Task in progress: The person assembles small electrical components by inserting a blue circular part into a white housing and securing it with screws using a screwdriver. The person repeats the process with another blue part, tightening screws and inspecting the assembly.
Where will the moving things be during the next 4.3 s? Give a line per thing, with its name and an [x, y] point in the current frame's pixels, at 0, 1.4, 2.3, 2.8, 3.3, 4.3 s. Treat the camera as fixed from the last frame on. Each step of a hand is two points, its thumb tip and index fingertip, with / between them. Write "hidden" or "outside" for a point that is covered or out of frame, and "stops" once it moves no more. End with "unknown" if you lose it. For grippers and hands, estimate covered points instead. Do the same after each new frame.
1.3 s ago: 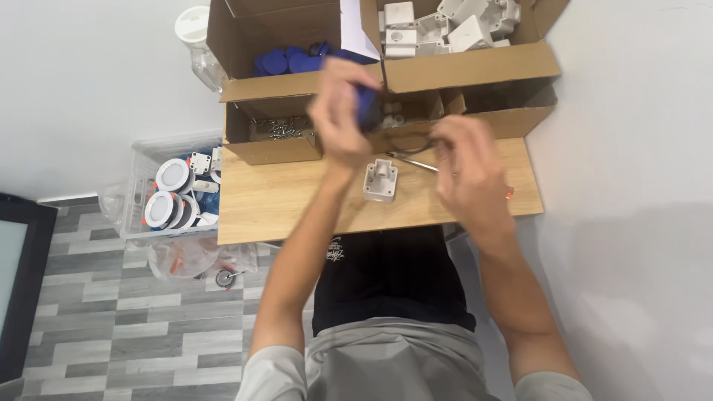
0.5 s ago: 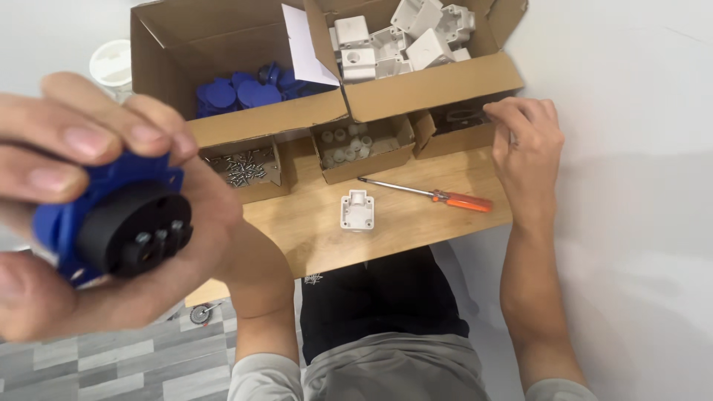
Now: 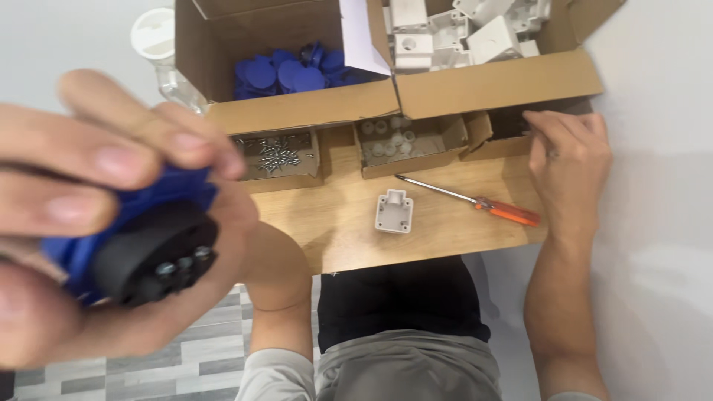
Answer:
blue socket with black terminal back: [136, 236] [283, 43] [250, 50] [275, 40] [276, 28] [245, 63]
orange-handled screwdriver: [472, 200] [615, 50] [354, 66] [362, 52] [350, 43] [411, 96]
left hand: [210, 230]/[109, 203] outside/[300, 3] outside/[278, 4] outside/[296, 3] outside/[299, 5] outside/[270, 19]
right hand: [548, 127]/[525, 117] [618, 73]/[627, 27] [439, 44]/[376, 65] [435, 28]/[382, 58] [434, 43]/[368, 36] [417, 87]/[377, 108]

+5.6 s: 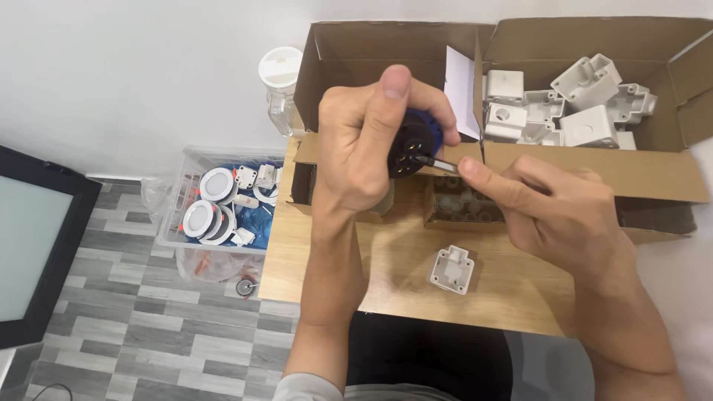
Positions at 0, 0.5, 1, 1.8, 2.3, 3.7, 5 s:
blue socket with black terminal back: [413, 143] [404, 168] [360, 214] [400, 200] [409, 189] [417, 160] [415, 121]
orange-handled screwdriver: [457, 169] [509, 198] [535, 228] [536, 242] [530, 230] [517, 199] [588, 154]
left hand: [401, 75]/[452, 138] [393, 110]/[442, 162] [297, 167]/[405, 188] [351, 138]/[450, 171] [364, 128]/[462, 165] [391, 95]/[453, 146] [381, 59]/[438, 77]
right hand: [526, 166]/[469, 168] [519, 180]/[461, 186] [617, 213]/[544, 226] [534, 225]/[496, 237] [554, 206]/[494, 228] [546, 184]/[478, 188] [607, 164]/[603, 143]

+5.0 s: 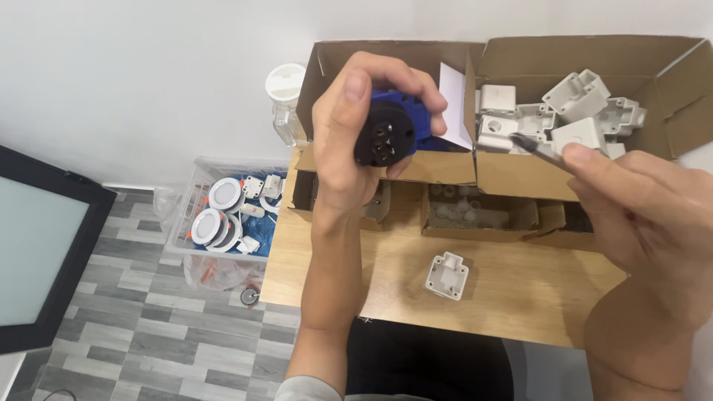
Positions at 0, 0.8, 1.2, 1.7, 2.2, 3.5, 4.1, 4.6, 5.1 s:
blue socket with black terminal back: [391, 128] [438, 72] [464, 82] [473, 104] [489, 121] [514, 146] [515, 153] [520, 178] [520, 172]
orange-handled screwdriver: [563, 162] [563, 149] [568, 149] [574, 148] [566, 151] [546, 198] [558, 185] [574, 167] [560, 174]
left hand: [359, 77]/[411, 91] [431, 100]/[443, 2] [476, 131]/[453, 22] [488, 152]/[473, 46] [499, 169]/[505, 61] [517, 206]/[528, 83] [518, 213]/[534, 88] [512, 227]/[543, 113] [513, 214]/[556, 114]
right hand: [581, 171]/[575, 151] [592, 152]/[583, 139] [592, 153]/[588, 133] [596, 152]/[591, 131] [584, 155]/[578, 131] [557, 197]/[550, 168] [573, 184]/[566, 159] [594, 167]/[579, 144] [574, 174]/[565, 152]

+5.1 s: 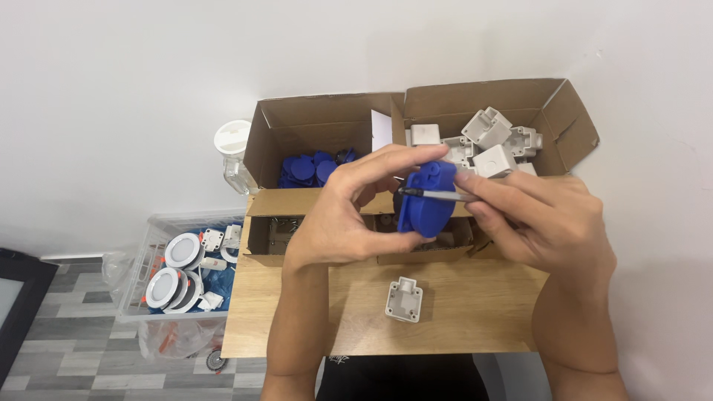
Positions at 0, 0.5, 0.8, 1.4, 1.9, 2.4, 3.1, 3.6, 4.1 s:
blue socket with black terminal back: [427, 199] [402, 179] [390, 177] [421, 201] [410, 186] [391, 182] [423, 171] [432, 173] [445, 208]
orange-handled screwdriver: [466, 197] [455, 214] [459, 205] [470, 188] [450, 211] [459, 199] [503, 182] [488, 179] [546, 151]
left hand: [429, 235]/[443, 152] [416, 224]/[406, 129] [410, 224]/[392, 127] [423, 235]/[434, 155] [421, 226]/[420, 141] [409, 222]/[396, 133] [442, 207]/[428, 128] [447, 203]/[442, 129] [422, 237]/[465, 178]
right hand: [476, 196]/[466, 179] [462, 211]/[452, 194] [467, 202]/[457, 186] [480, 188]/[469, 172] [457, 211]/[451, 194] [466, 197]/[455, 182] [468, 203]/[476, 149] [440, 200]/[449, 151] [535, 156]/[505, 178]

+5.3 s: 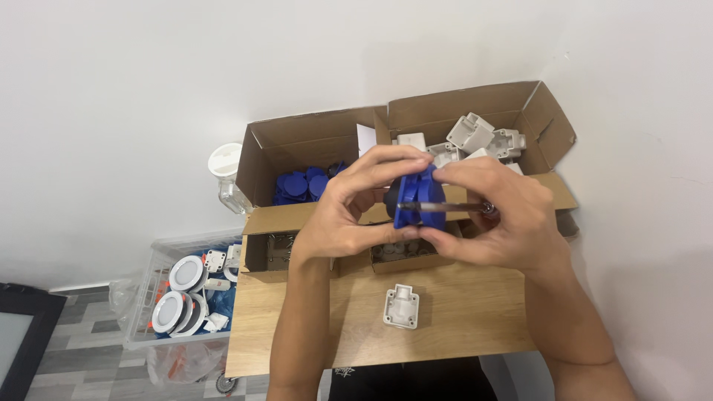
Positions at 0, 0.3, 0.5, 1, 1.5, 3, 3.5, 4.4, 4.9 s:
orange-handled screwdriver: [470, 207] [467, 203] [469, 204] [472, 211] [484, 206] [420, 293] [409, 283] [451, 250] [450, 181]
white square plastic housing: [401, 307] [401, 307] [401, 307] [401, 307] [401, 307] [390, 316] [380, 293] [382, 219] [393, 215]
left hand: [418, 239]/[423, 163] [424, 236]/[426, 161] [411, 233]/[426, 165] [418, 220]/[394, 153] [415, 213]/[415, 166] [271, 148]/[264, 141] [288, 159]/[283, 152] [399, 260]/[390, 187] [388, 242]/[374, 196]
right hand: [419, 224]/[436, 175] [421, 222]/[438, 163] [421, 225]/[443, 163] [419, 233]/[442, 169] [438, 192]/[442, 175] [405, 324]/[397, 304] [410, 305]/[368, 280] [405, 276]/[419, 193] [439, 196]/[399, 162]

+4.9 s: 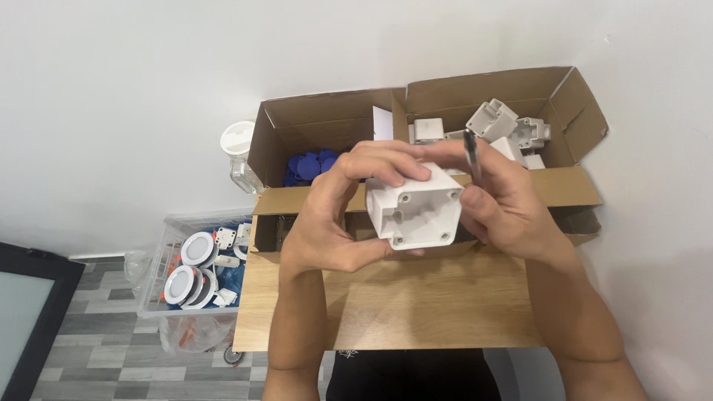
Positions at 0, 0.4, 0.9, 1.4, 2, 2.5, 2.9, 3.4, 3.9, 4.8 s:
orange-handled screwdriver: [476, 173] [537, 189] [532, 206] [521, 195] [514, 205] [533, 220] [509, 224] [524, 224] [535, 196] [534, 209]
white square plastic housing: [414, 207] [434, 191] [429, 170] [426, 163] [436, 172] [445, 178] [426, 168] [424, 169] [436, 174] [447, 176]
left hand: [406, 235]/[396, 186] [429, 248]/[414, 168] [388, 192]/[412, 128] [423, 207]/[408, 132] [419, 208]/[417, 154] [439, 226]/[417, 125] [441, 211]/[395, 115] [425, 207]/[402, 131] [421, 211]/[437, 169] [449, 227]/[425, 129]
right hand: [464, 188]/[422, 150] [483, 188]/[457, 150] [471, 210]/[479, 150] [473, 196]/[476, 124] [452, 205]/[466, 125] [449, 214]/[496, 161] [436, 210]/[478, 160] [467, 210]/[468, 157] [504, 187]/[464, 144] [467, 212]/[468, 151]

